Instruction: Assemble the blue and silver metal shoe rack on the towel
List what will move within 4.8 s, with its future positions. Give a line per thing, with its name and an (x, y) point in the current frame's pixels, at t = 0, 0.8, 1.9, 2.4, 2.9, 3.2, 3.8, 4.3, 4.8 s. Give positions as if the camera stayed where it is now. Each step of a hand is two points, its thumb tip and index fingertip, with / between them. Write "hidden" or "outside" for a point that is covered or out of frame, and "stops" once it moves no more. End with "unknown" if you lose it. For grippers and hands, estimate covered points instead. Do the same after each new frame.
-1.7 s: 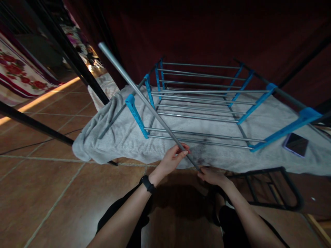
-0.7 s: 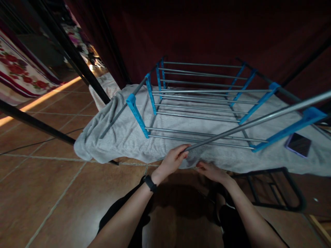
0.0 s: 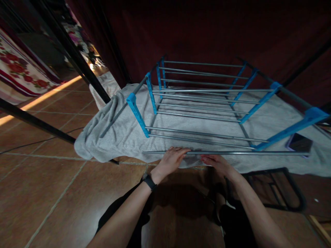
silver metal rod: (228, 153) (206, 150) (203, 149) (205, 148) (204, 147) (206, 147) (208, 146) (206, 146) (204, 145)
left hand: (186, 156)/(191, 152) (174, 154)/(181, 152) (171, 152)/(176, 150) (168, 149)/(172, 150) (164, 147)/(168, 146) (161, 146)/(162, 145) (160, 146)/(159, 142) (158, 139)/(155, 136) (154, 136)/(152, 135)
right hand: (203, 159)/(200, 159) (214, 150)/(214, 152) (224, 150)/(223, 149) (227, 150)/(226, 148) (232, 149)/(231, 148) (234, 150)/(234, 148) (237, 149)/(236, 147) (235, 149)/(235, 147) (233, 150)/(232, 147)

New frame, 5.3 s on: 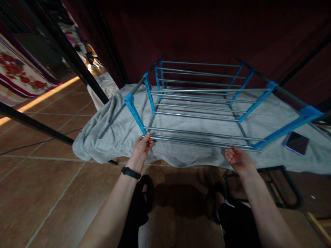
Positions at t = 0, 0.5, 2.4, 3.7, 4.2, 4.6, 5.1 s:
silver metal rod: (201, 144) (200, 144) (202, 144) (203, 109) (202, 113) (202, 114) (210, 114)
left hand: (150, 132)/(149, 137) (145, 134)/(148, 135) (139, 139)/(142, 139) unknown
right hand: (232, 149)/(232, 147) (232, 149)/(232, 147) (242, 144)/(240, 145) (274, 104)/(271, 107) (268, 110)/(267, 109) (269, 108)/(265, 110) (261, 119)/(264, 115)

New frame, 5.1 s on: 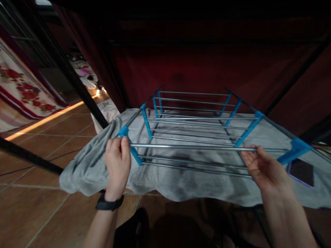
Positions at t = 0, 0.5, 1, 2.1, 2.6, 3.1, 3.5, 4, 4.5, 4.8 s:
silver metal rod: (203, 147) (204, 154) (201, 157) (195, 157) (193, 157) (191, 157) (193, 155) (196, 155) (202, 155) (205, 156)
left hand: (125, 140)/(129, 145) (138, 159)/(137, 158) (139, 162)/(143, 160) (158, 165)/(158, 162) (162, 165)/(162, 161) (162, 165)/(162, 160) (163, 165)/(163, 161) (164, 164)/(164, 160) (171, 165)/(170, 161) (174, 165)/(174, 161)
right hand: (256, 151)/(257, 148) (249, 154)/(248, 151) (240, 154)/(239, 151) (236, 152)/(235, 150) (235, 152)/(235, 151) (238, 150)/(238, 150) (243, 149)/(243, 148) (250, 147)/(249, 146) (260, 148)/(258, 147) (263, 149)/(262, 149)

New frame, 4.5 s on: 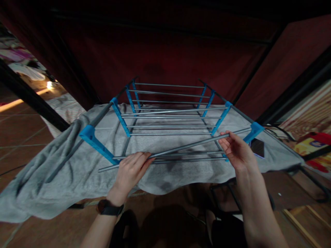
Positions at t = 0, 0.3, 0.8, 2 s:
left hand: (151, 162)/(151, 158) (155, 162)/(155, 158) (155, 161)/(156, 156) (154, 157)/(155, 152)
right hand: (229, 134)/(228, 133) (232, 134)/(231, 134) (232, 135)/(231, 135) (236, 135)/(234, 134)

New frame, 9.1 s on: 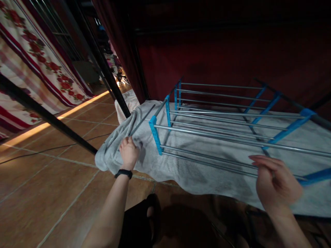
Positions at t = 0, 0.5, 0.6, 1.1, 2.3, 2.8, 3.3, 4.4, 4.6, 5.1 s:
silver metal rod: (142, 122) (140, 124) (140, 124) (118, 82) (271, 171) (227, 182) (206, 182) (224, 177) stops
left hand: (135, 145)/(132, 137) (130, 148)/(130, 146) (130, 148)/(130, 146) (134, 137)/(131, 145) (178, 164)/(175, 167) (191, 176)/(189, 175) (193, 181)/(198, 182) (186, 168)/(186, 168) (181, 166)/(182, 167) (171, 163)/(171, 164)
right hand: (254, 167)/(246, 165) (214, 173)/(205, 172) (214, 173)/(205, 172) (219, 174)/(208, 171) (305, 174)/(308, 162) (284, 193)/(285, 189) (251, 187)/(251, 184) (277, 190)/(278, 187) (280, 192)/(281, 189) (287, 195)/(290, 192)

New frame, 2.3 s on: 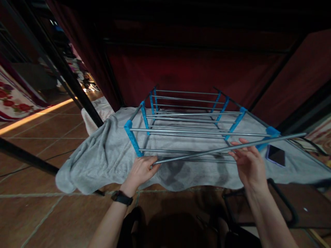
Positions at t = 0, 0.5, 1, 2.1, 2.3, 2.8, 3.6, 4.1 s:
silver metal rod: (220, 150) (198, 169) (183, 174) (197, 167) (194, 166) (195, 166) (193, 165) (192, 162)
left hand: (157, 163)/(154, 168) (169, 172)/(168, 172) (173, 177)/(178, 177) (166, 167)/(166, 167) (161, 166)/(162, 167) (151, 166)/(151, 167) (147, 160)/(145, 160) (140, 152)/(140, 151)
right hand: (240, 150)/(241, 141) (237, 168)/(236, 165) (219, 171)/(218, 168) (235, 169)/(235, 167) (237, 170)/(237, 167) (241, 171)/(242, 168) (248, 172)/(249, 169) (248, 171)/(248, 168)

